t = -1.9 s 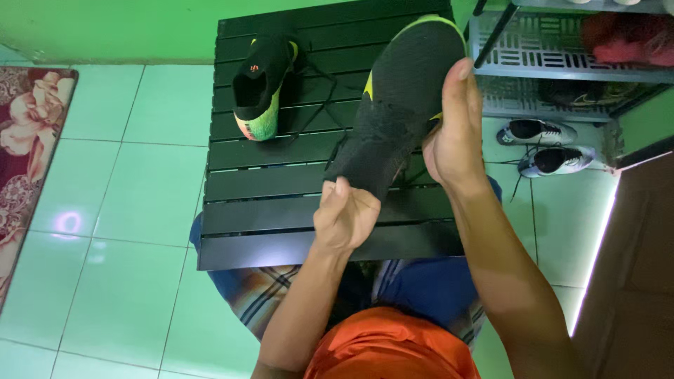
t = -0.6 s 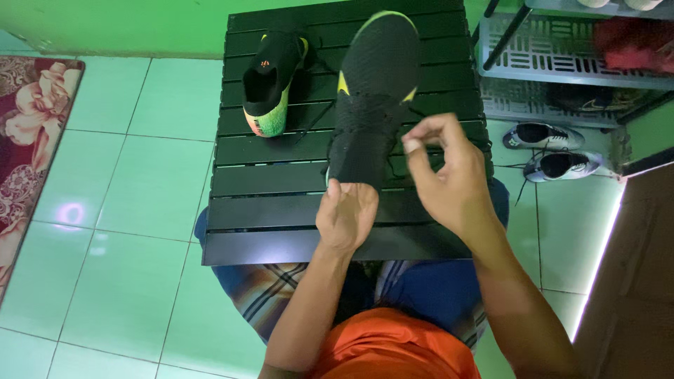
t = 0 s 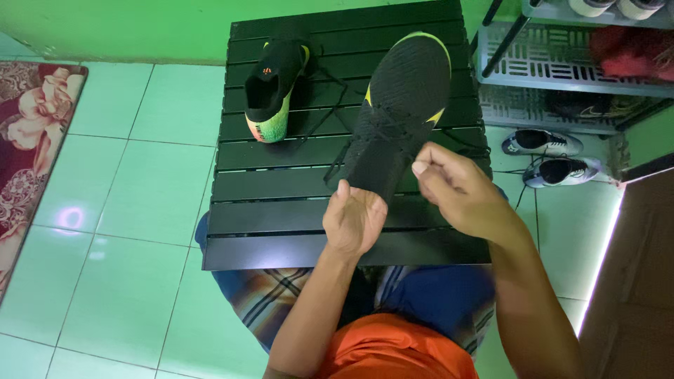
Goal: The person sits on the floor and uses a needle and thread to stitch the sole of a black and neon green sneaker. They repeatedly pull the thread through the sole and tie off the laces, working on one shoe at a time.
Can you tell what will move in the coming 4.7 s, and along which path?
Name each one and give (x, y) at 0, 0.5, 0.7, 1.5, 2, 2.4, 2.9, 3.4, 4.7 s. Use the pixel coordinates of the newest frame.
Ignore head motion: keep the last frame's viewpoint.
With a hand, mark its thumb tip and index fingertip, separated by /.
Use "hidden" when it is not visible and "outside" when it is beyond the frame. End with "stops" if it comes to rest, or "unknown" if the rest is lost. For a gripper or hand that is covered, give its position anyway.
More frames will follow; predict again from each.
black and neon green soccer shoe: (394, 116) (407, 123) (408, 122) (404, 128) (409, 133) (411, 138) (409, 134) (425, 136) (419, 134)
black shoelace: (411, 158) (404, 146) stops
left hand: (338, 181)/(374, 195) (344, 183)/(362, 213) (336, 191)/(369, 215) (329, 192)/(359, 216) (329, 201)/(375, 216) (319, 227)/(391, 200) (318, 186)/(362, 202) (330, 179)/(396, 192) (369, 220)/(351, 160)
right hand: (416, 169)/(423, 184) (472, 96)/(454, 77) (467, 79)/(435, 69) (462, 83)/(429, 78) (477, 89)/(436, 74) (486, 93)/(441, 75) (498, 92)/(443, 80) (517, 78)/(463, 91) (484, 50)/(470, 102)

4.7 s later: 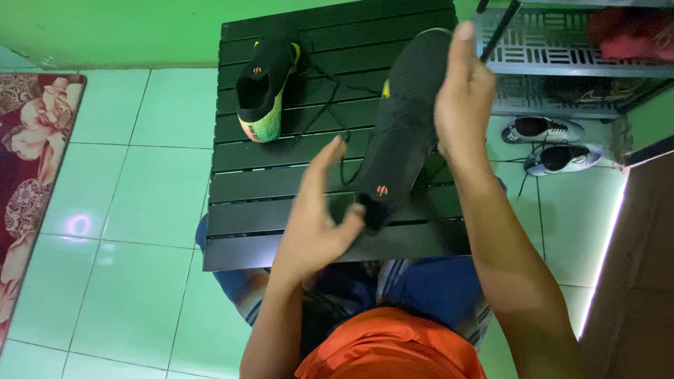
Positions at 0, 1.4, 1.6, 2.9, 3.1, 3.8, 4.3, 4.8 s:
black and neon green soccer shoe: (406, 124) (372, 104) (383, 106) (426, 108) (424, 108) (350, 101) (359, 117) (379, 143)
black shoelace: (405, 118) (442, 126) (419, 122) (423, 120) (423, 120) (449, 167) (451, 190) (401, 165)
left hand: (357, 213)/(336, 153) (370, 170)/(340, 123) (376, 179)/(350, 125) (366, 183)/(380, 166) (364, 174)/(374, 172) (318, 143)/(351, 136) (333, 152)/(347, 154) (370, 165)/(380, 165)
right hand: (466, 35)/(457, 89) (523, 158)/(534, 152) (422, 153)/(441, 129) (414, 144)/(435, 132) (416, 142)/(432, 128) (541, 142)/(534, 134) (522, 180)/(553, 158) (413, 172)/(423, 155)

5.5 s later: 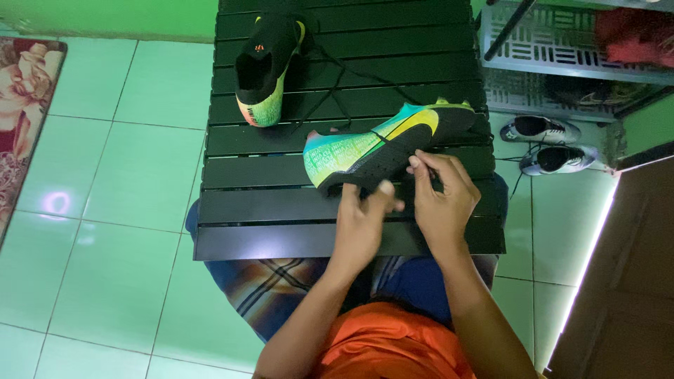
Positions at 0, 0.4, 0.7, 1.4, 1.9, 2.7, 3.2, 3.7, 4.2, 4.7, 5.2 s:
black and neon green soccer shoe: (388, 142) (386, 139) (389, 134) (390, 128) (394, 135) (397, 139) (398, 141) (398, 143) (399, 145) (407, 145) (407, 146)
black shoelace: (406, 156) (403, 156) (405, 150) (395, 153) (394, 157) (397, 162) (398, 163) (398, 164) (398, 168) (405, 168) (405, 169)
left hand: (390, 188)/(386, 178) (397, 190)/(367, 162) (381, 171)/(370, 139) (384, 164)/(375, 137) (379, 164)/(379, 141) (389, 167)/(382, 142) (387, 166)/(385, 147) (384, 175)/(388, 147) (383, 178)/(388, 151) (387, 176)/(394, 151) (390, 176)/(396, 152)
right hand: (416, 159)/(419, 151) (409, 158)/(413, 151) (408, 157)/(411, 147) (401, 157)/(404, 151) (396, 159)/(401, 155) (401, 167)/(402, 161) (405, 167)/(407, 162) (403, 167)/(408, 164) (401, 172)/(404, 169) (409, 171)/(412, 167) (408, 168)/(412, 167)

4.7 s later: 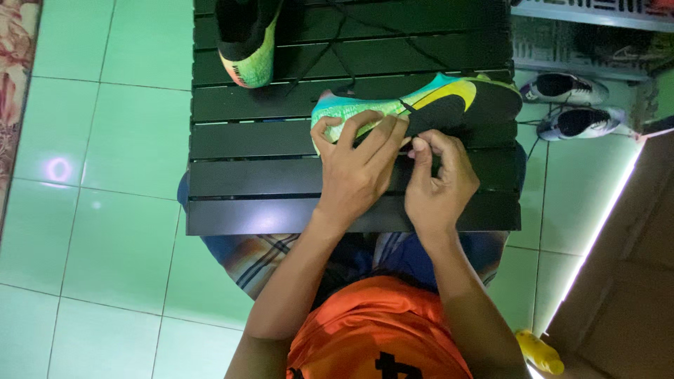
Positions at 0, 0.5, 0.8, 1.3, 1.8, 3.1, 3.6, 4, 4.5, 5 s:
black and neon green soccer shoe: (416, 111) (416, 113) (415, 114) (415, 117) (417, 113) (412, 115) (414, 113) (415, 113) (407, 109) (398, 119)
black shoelace: (413, 138) (412, 139) (413, 140) (414, 141) (416, 140) (413, 141) (413, 140) (414, 140) (408, 137) (393, 154)
left hand: (392, 147)/(401, 119) (396, 147)/(403, 120) (395, 150)/(403, 122) (402, 153)/(408, 125) (404, 151)/(407, 127) (399, 147)/(402, 124) (404, 146)/(406, 126) (406, 147)/(405, 130) (399, 148)/(400, 126) (378, 158)/(373, 130)
right hand: (418, 141)/(421, 137) (416, 138)/(421, 137) (419, 139)/(422, 138) (419, 142)/(422, 140) (419, 140)/(422, 137) (417, 141)/(418, 137) (418, 142)/(420, 139) (417, 142)/(420, 139) (410, 142)/(414, 138) (399, 155)/(402, 152)

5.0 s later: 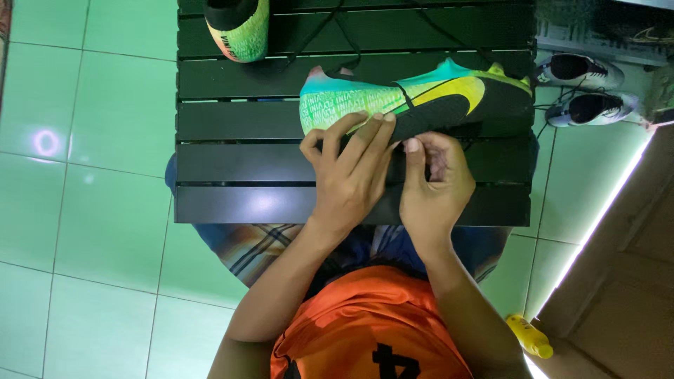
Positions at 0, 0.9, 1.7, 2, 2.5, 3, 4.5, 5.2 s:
black shoelace: (405, 141) (404, 150) (408, 159) (408, 165) (409, 169) (410, 170) (418, 123) (425, 90)
left hand: (390, 145)/(388, 115) (393, 143)/(397, 117) (400, 143)/(400, 115) (401, 144)/(404, 117) (396, 145)/(401, 122) (395, 150)/(404, 126) (405, 153)/(407, 125) (407, 151)/(407, 124)
right hand: (411, 143)/(415, 140) (417, 139)/(423, 139) (421, 141)/(417, 137) (421, 137)/(417, 136) (418, 140)/(419, 139) (422, 138)/(418, 132) (419, 141)/(424, 127) (438, 98)/(435, 92)

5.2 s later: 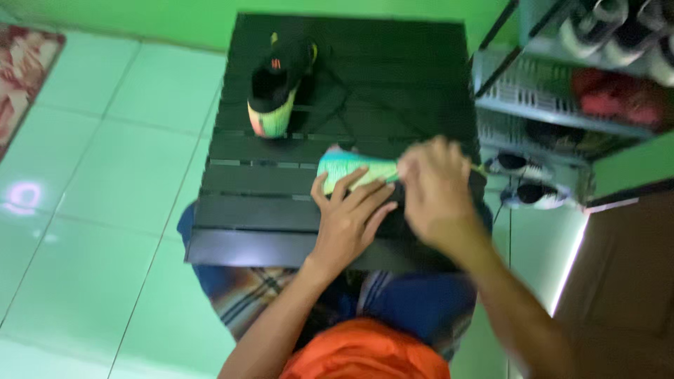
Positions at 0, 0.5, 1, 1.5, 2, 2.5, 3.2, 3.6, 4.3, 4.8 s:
black and neon green soccer shoe: (395, 174) (407, 170) (405, 154) (431, 136) (422, 150) (447, 150) (403, 202) (398, 195) (404, 193) (387, 192)
black shoelace: (402, 166) (385, 153) (364, 138) (364, 138) (372, 172) (265, 141) (302, 192) (367, 167) (388, 171) (370, 185)
left hand: (391, 209)/(390, 188) (393, 200)/(393, 179) (376, 174)/(371, 157) (377, 176)/(364, 150) (372, 176)/(364, 177) (139, 130)/(156, 137) (251, 157)/(253, 152) (349, 168)/(359, 159) (380, 180)/(379, 173) (366, 189)/(364, 186)

